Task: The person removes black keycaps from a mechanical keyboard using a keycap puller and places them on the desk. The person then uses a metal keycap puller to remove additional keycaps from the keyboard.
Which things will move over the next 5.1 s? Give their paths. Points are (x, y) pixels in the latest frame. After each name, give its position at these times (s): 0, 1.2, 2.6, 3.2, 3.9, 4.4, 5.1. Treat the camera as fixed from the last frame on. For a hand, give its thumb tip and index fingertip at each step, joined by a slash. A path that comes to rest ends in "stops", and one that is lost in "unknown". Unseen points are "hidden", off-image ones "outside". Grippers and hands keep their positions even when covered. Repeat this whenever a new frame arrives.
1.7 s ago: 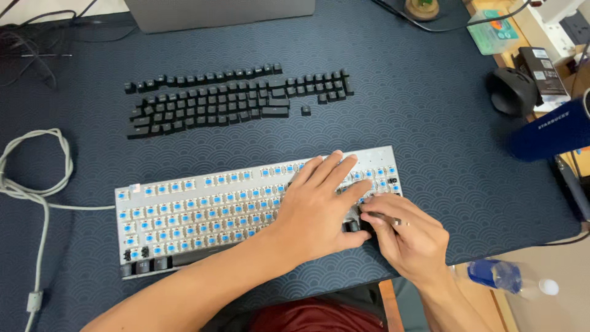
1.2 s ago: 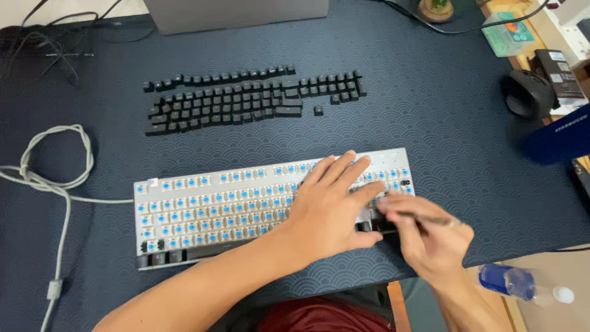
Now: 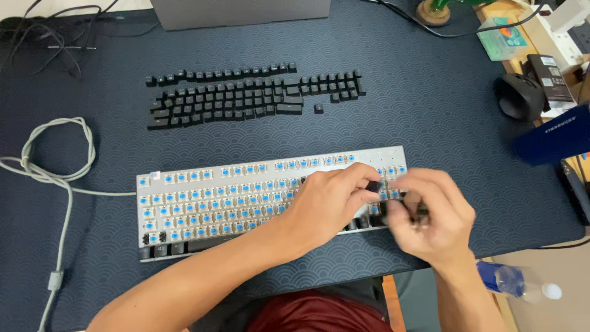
metal keycap puller: (419, 212) (361, 105) (429, 196) (407, 210) (430, 211) (437, 218) (440, 219)
small black keycap: (373, 186) (342, 109) stops
small black keycap: hidden (387, 205) (387, 205) (387, 205) (387, 205) (386, 199) (379, 189)
left hand: (373, 192)/(378, 176) (358, 183)/(354, 167) (379, 232)/(377, 181) (377, 229)/(377, 181) (377, 231)/(376, 183) (388, 200)/(387, 191) (382, 198)/(379, 183)
right hand: (391, 192)/(393, 185) (348, 112)/(347, 106) (412, 200)/(415, 195) (391, 205)/(391, 202) (398, 202)/(397, 203) (396, 199)/(401, 203) (424, 199)/(416, 201)

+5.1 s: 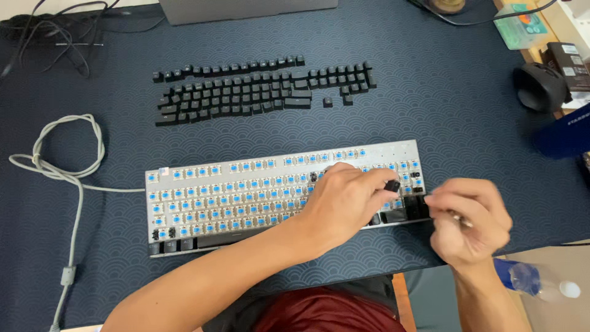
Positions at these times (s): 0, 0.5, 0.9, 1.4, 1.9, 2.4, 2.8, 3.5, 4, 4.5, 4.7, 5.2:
metal keycap puller: (456, 218) (428, 185) (384, 99) (383, 93) (476, 171) (453, 194) (431, 208) (453, 214) (478, 233) (442, 194) (434, 167) (387, 99)
small black keycap: (392, 186) (382, 159) (364, 104) (358, 98) stops
small black keycap: (410, 202) (410, 202) (410, 202) (410, 202) (410, 202) (410, 202) (408, 199) (403, 194) (397, 184) (391, 161) (386, 145) (368, 99)
left hand: (395, 195)/(392, 180) (367, 171)/(386, 153) (368, 177)/(375, 138) (364, 177)/(382, 143) (408, 227)/(408, 178) (403, 225)/(398, 175) (405, 221)/(399, 177) (411, 200)/(404, 187) (399, 195)/(404, 173) (380, 172)/(391, 148) (371, 171)/(379, 133) (377, 183)/(376, 158)
right hand: (439, 197)/(430, 199) (393, 166)/(390, 166) (371, 105)/(371, 102) (364, 102)/(370, 88) (452, 186)/(458, 172) (430, 195)/(434, 191) (418, 201)/(416, 198) (417, 196)/(419, 196) (445, 197)/(443, 209) (403, 169)/(401, 165) (390, 158)/(396, 154) (378, 102)/(373, 98)

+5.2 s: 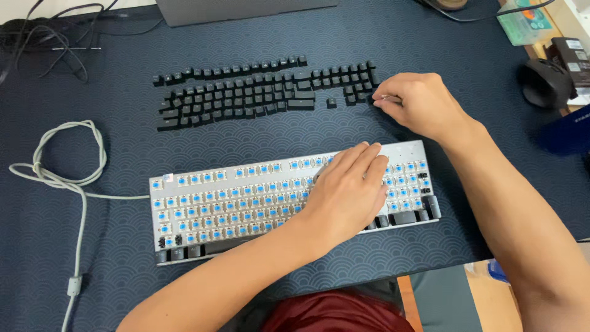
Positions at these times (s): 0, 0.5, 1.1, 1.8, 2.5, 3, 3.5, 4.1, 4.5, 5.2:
metal keycap puller: (391, 99) (426, 91) (463, 225) (435, 212) (446, 212) (458, 177) (411, 94) (395, 93) (395, 89) (474, 193)
long black Enter keycap: (432, 207) (432, 207) (432, 207) hidden hidden (454, 176) (406, 105) (384, 98) (383, 97) (388, 100)
left hand: (384, 184)/(382, 160) (379, 183)/(381, 162) (414, 192)/(445, 195) (409, 203)/(428, 185) (432, 203)/(432, 193) (451, 170)/(462, 170) (398, 153)/(395, 122) (314, 153)/(312, 127) (311, 153)/(312, 128) (423, 238)/(422, 210)
right hand: (381, 101)/(377, 98) (394, 100)/(403, 88) (433, 215)/(447, 213) (419, 208)/(444, 225) (424, 208)/(440, 218) (427, 181)/(433, 183) (407, 110)/(426, 122) (386, 107)/(393, 105) (389, 106)/(393, 96) (449, 210)/(444, 169)

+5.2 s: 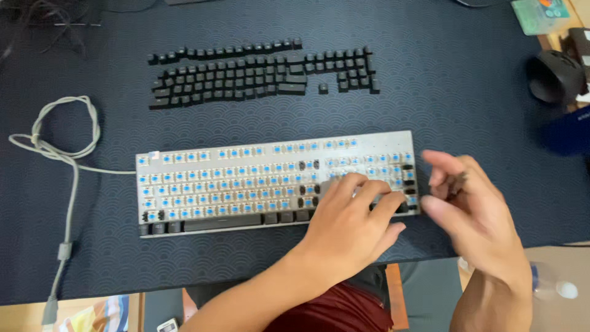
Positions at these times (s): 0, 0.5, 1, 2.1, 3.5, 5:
metal keycap puller: (454, 184) (452, 191) (422, 209) (466, 229) (380, 100) (412, 229)
small black keycap: (403, 208) (403, 208) (403, 208) (398, 215) (364, 99) (362, 90)
left hand: (399, 227)/(398, 199) (390, 213)/(394, 195) (399, 212)/(397, 195) (410, 220)/(398, 209) (346, 205)/(353, 200) (379, 214)/(371, 207)
right hand: (427, 200)/(426, 158) (443, 189)/(434, 193) (412, 205)/(405, 203) (419, 219)/(418, 214) (371, 101)/(368, 98) (387, 221)/(400, 205)

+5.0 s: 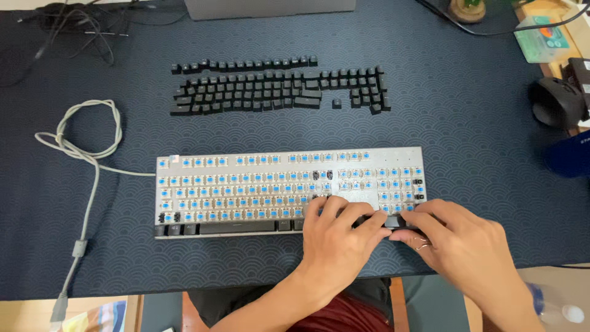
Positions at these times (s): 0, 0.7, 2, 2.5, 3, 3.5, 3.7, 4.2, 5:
metal keycap puller: (420, 243) (404, 220) (374, 112) (377, 106) (423, 192) (387, 229) (385, 228) (403, 247) (387, 256)
wide black zero keycap: (395, 221) (392, 219) (359, 113) stops
left hand: (388, 227)/(381, 219) (390, 217)/(373, 215) (322, 213)/(323, 198) (325, 215)/(324, 201) (361, 225)/(360, 211) (365, 219)/(363, 206) (370, 218)/(363, 207) (379, 229)/(360, 207) (361, 219)/(360, 208)
right hand: (396, 234)/(408, 219) (393, 233)/(413, 218) (365, 120)/(363, 104) (369, 118)/(362, 95) (406, 202)/(408, 192) (370, 228)/(370, 218) (371, 227)/(373, 221) (373, 235)/(371, 226) (366, 236)/(366, 225)

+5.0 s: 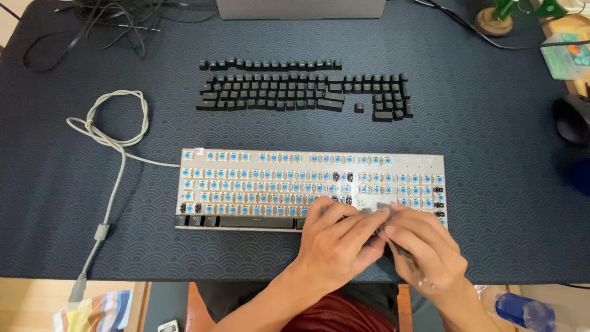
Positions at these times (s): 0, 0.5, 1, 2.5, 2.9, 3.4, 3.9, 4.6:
metal keycap puller: (409, 261) (410, 271) (428, 233) (405, 105) (436, 210) (394, 229) (416, 240) (413, 249)
black arrow keycap: (382, 228) (370, 219) (363, 224) (365, 117) stops
left hand: (383, 223)/(384, 212) (359, 211)/(371, 202) (349, 225)/(357, 224) (375, 227)/(353, 219) (382, 233)/(365, 214) (383, 221)/(366, 215) (376, 227)/(364, 217) (366, 220)/(366, 206)
right hand: (388, 240)/(389, 229) (384, 238)/(374, 228) (373, 234)/(366, 227) (401, 119)/(387, 95) (406, 218)/(411, 212) (374, 229)/(379, 220) (386, 228)/(384, 223) (380, 230)/(380, 221)

